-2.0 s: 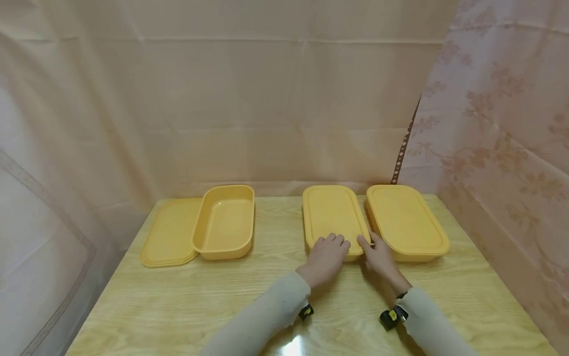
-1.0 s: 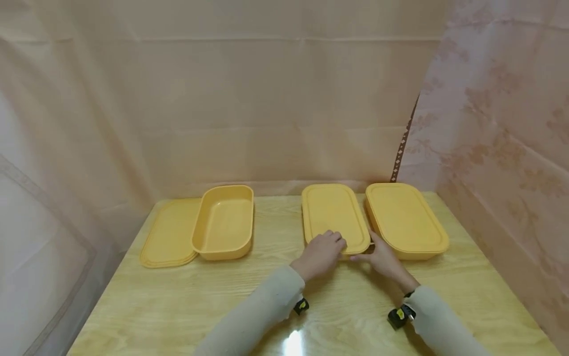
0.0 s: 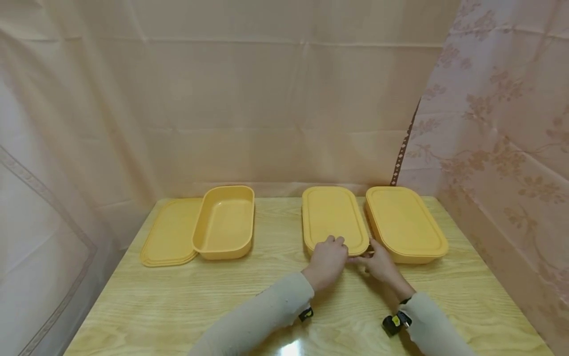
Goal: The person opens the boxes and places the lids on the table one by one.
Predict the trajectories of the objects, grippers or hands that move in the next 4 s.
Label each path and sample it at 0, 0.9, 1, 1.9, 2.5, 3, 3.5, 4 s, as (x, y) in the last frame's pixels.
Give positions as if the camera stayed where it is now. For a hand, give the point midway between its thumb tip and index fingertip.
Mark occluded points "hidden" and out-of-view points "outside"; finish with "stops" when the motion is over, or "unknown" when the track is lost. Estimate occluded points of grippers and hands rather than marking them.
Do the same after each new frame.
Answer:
yellow plastic lid: (335, 221) (335, 211) (335, 210) (330, 205) (325, 203) (321, 202) (318, 201) (313, 201)
left hand: (344, 257) (342, 244) (341, 241) (336, 237) (330, 236) (326, 235) (323, 235) (320, 235)
right hand: (353, 248) (357, 249) (357, 249) (358, 248) (360, 246) (363, 245) stops

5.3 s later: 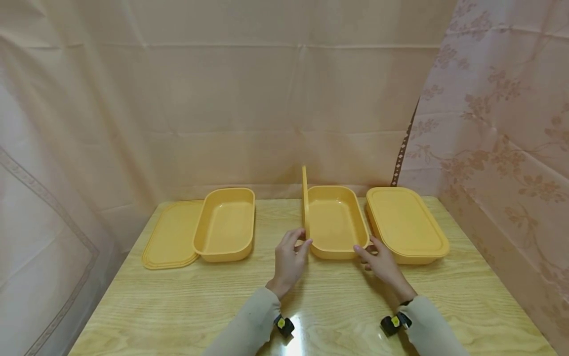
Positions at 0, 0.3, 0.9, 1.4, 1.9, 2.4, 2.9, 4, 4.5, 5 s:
yellow plastic lid: (306, 206) (304, 207) (304, 209) (303, 210) (301, 212) (298, 213) (295, 214) (288, 215) (285, 217) (283, 218)
left hand: (311, 236) (311, 237) (310, 241) (309, 243) (307, 246) (304, 246) (299, 245) (291, 245) (288, 248) (286, 252)

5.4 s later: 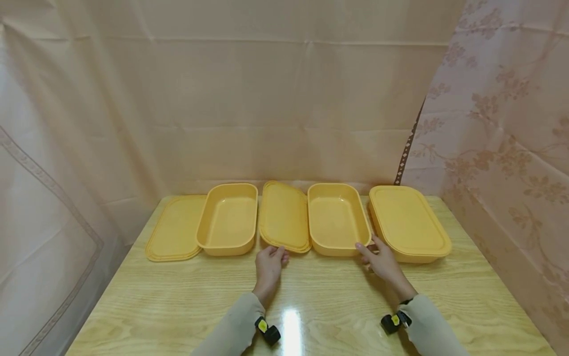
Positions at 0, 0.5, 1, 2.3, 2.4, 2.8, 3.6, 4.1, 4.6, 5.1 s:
yellow plastic lid: (284, 217) (284, 218) (283, 220) (284, 223) (274, 226) stops
left hand: (286, 249) (284, 252) (283, 253) (289, 260) (289, 257) (299, 245) (308, 237) stops
right hand: (360, 239) (359, 239) (359, 238) (359, 238) (359, 238) (357, 239) (351, 237) (347, 237) (347, 238) (351, 235)

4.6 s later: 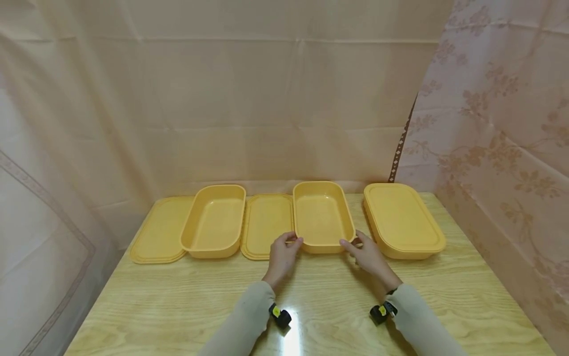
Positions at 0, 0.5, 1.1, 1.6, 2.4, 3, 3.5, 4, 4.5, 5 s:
left hand: (300, 237) (300, 236) (300, 232) (304, 228) (320, 231) (330, 235) (344, 237) (354, 239) (363, 243) (374, 248)
right hand: (343, 237) (347, 234) (350, 228) (352, 230) (363, 230) (369, 229) (376, 230) (385, 234) (393, 235) (403, 235)

